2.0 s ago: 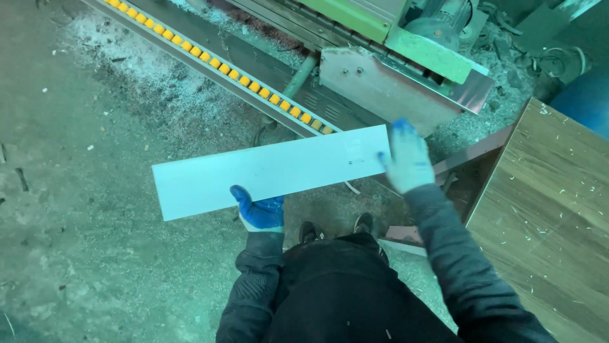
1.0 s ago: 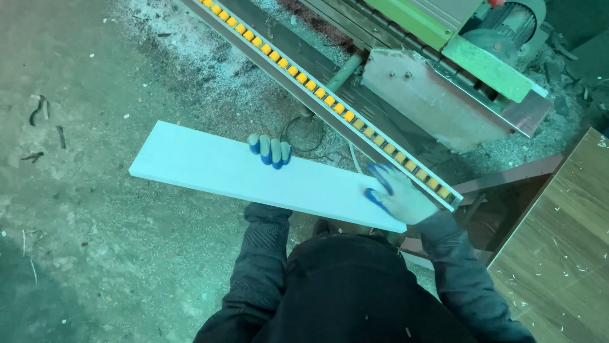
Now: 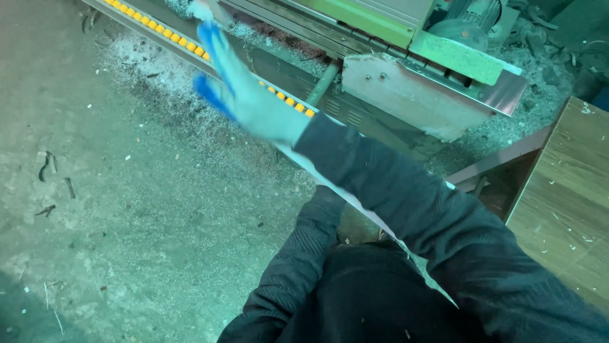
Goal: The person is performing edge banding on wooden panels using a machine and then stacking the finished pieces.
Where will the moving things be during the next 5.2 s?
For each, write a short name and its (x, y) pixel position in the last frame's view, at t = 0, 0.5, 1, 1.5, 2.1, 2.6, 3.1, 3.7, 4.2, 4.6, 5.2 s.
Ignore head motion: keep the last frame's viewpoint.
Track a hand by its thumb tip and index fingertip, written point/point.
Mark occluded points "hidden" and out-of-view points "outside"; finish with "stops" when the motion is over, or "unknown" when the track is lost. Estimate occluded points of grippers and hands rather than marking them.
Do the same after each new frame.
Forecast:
narrow white panel: (328, 186) (262, 178) (321, 181) (341, 164) (339, 181) (327, 201) (313, 199) (199, 221) (58, 252) outside outside
narrow white panel: hidden (516, 51) (516, 51) (516, 51) (498, 51) (537, 70) (580, 131) (160, 186) outside outside outside
left hand: (265, 167)/(282, 130) (243, 165)/(250, 172) (281, 177)/(289, 176) (338, 163)/(342, 158) (328, 179)/(332, 177) (328, 198)/(328, 194) (317, 202)/(311, 194) (199, 237)/(208, 223) (33, 244)/(42, 233) outside outside
right hand: (207, 85)/(214, 27) (381, 205)/(379, 181) (400, 175)/(410, 157) (451, 147)/(442, 149) (487, 107)/(506, 64) (523, 122)/(547, 78) (555, 182)/(589, 182) (278, 225)/(279, 170) (127, 229)/(92, 194) outside outside

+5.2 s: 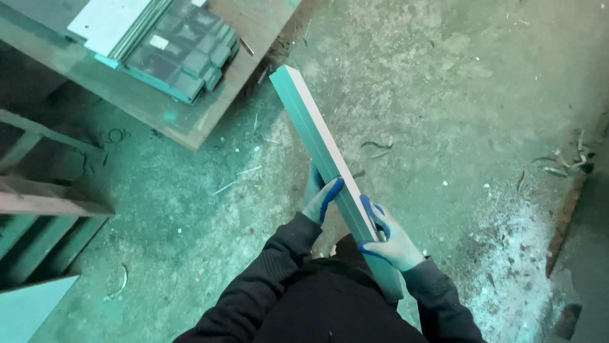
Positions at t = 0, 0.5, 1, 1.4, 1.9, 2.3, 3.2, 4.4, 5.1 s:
narrow white panel: (330, 181) (316, 56) outside outside outside hidden hidden hidden hidden
narrow white panel: (338, 167) (322, 38) outside outside outside outside outside outside outside
left hand: (345, 177)/(322, 149) (321, 44)/(303, 37) outside outside (243, 14)/(244, 30) outside outside outside outside
right hand: (356, 249)/(366, 201) (349, 94)/(347, 64) outside outside outside outside outside outside outside

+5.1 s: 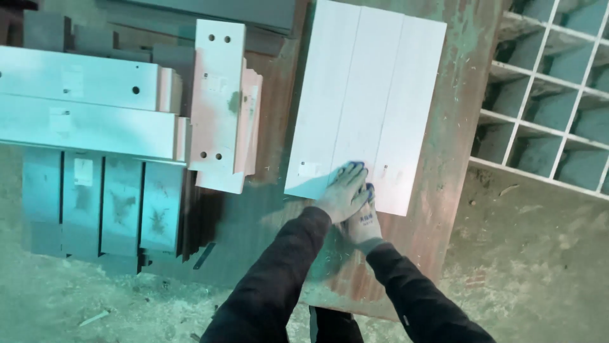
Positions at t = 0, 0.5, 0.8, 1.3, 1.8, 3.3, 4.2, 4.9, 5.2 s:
stack of narrow white boards: (81, 130) (81, 130) (81, 130) (91, 129) (93, 112) (91, 124) (91, 124) (91, 124) hidden
left hand: (369, 193)/(368, 168) (247, 271)/(253, 261) (151, 254)/(160, 242) (128, 237)/(141, 227) (128, 219)/(123, 205) (200, 257)/(172, 229) outside outside outside
right hand: (330, 220)/(340, 190) (292, 280)/(300, 255) (189, 184)/(204, 129) (174, 172)/(189, 124) (175, 154)/(190, 93) (326, 303)/(324, 299) (104, 305)/(118, 300) outside outside

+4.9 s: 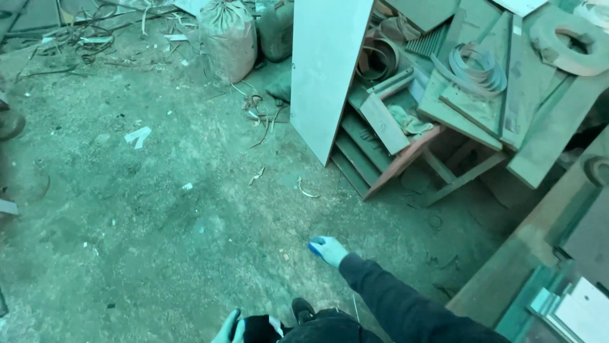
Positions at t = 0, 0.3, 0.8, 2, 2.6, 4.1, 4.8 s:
left hand: (244, 320)/(239, 311) (209, 242)/(206, 237) (131, 107)/(135, 109) outside outside outside outside
right hand: (309, 245)/(308, 248) (251, 197)/(252, 196) (239, 128)/(240, 133) (192, 9)/(193, 15) outside outside outside

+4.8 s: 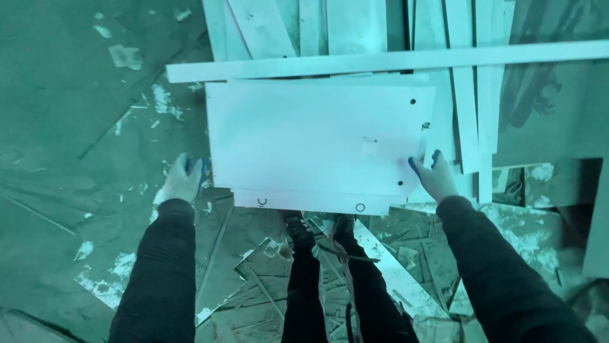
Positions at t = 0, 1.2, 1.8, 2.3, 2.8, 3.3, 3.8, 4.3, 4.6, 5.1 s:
stack of wide white drilled panels: (316, 141) (321, 149) (323, 186) (321, 185) (317, 177) (325, 179) (337, 200) (354, 261) (361, 299) outside
left hand: (200, 160)/(183, 154) (233, 140)/(217, 149) (245, 171)/(227, 177) (236, 158)/(219, 159) (228, 159)/(221, 173) (236, 160)/(220, 176) (233, 197)/(229, 195) (238, 234)/(231, 233) (199, 263)/(198, 243) outside
right hand: (408, 159)/(433, 150) (406, 144)/(411, 148) (401, 183)/(407, 187) (404, 174)/(409, 177) (398, 160)/(404, 163) (416, 154)/(412, 156) (429, 171)/(418, 175) (481, 258)/(468, 256) (534, 337)/(530, 331) outside

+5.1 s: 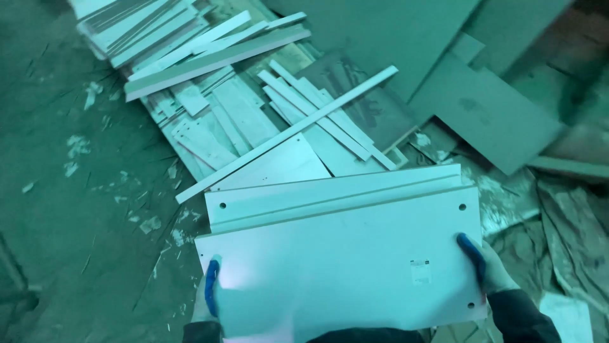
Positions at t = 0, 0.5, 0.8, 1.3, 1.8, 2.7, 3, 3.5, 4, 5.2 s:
stack of wide white drilled panels: (344, 267) (435, 316) outside outside outside outside outside outside outside outside
left hand: (214, 259)/(217, 257) (328, 230)/(322, 221) (418, 243)/(405, 240) (554, 249)/(549, 249) outside outside outside outside outside outside
right hand: (460, 234)/(448, 233) outside outside outside outside outside outside outside outside outside

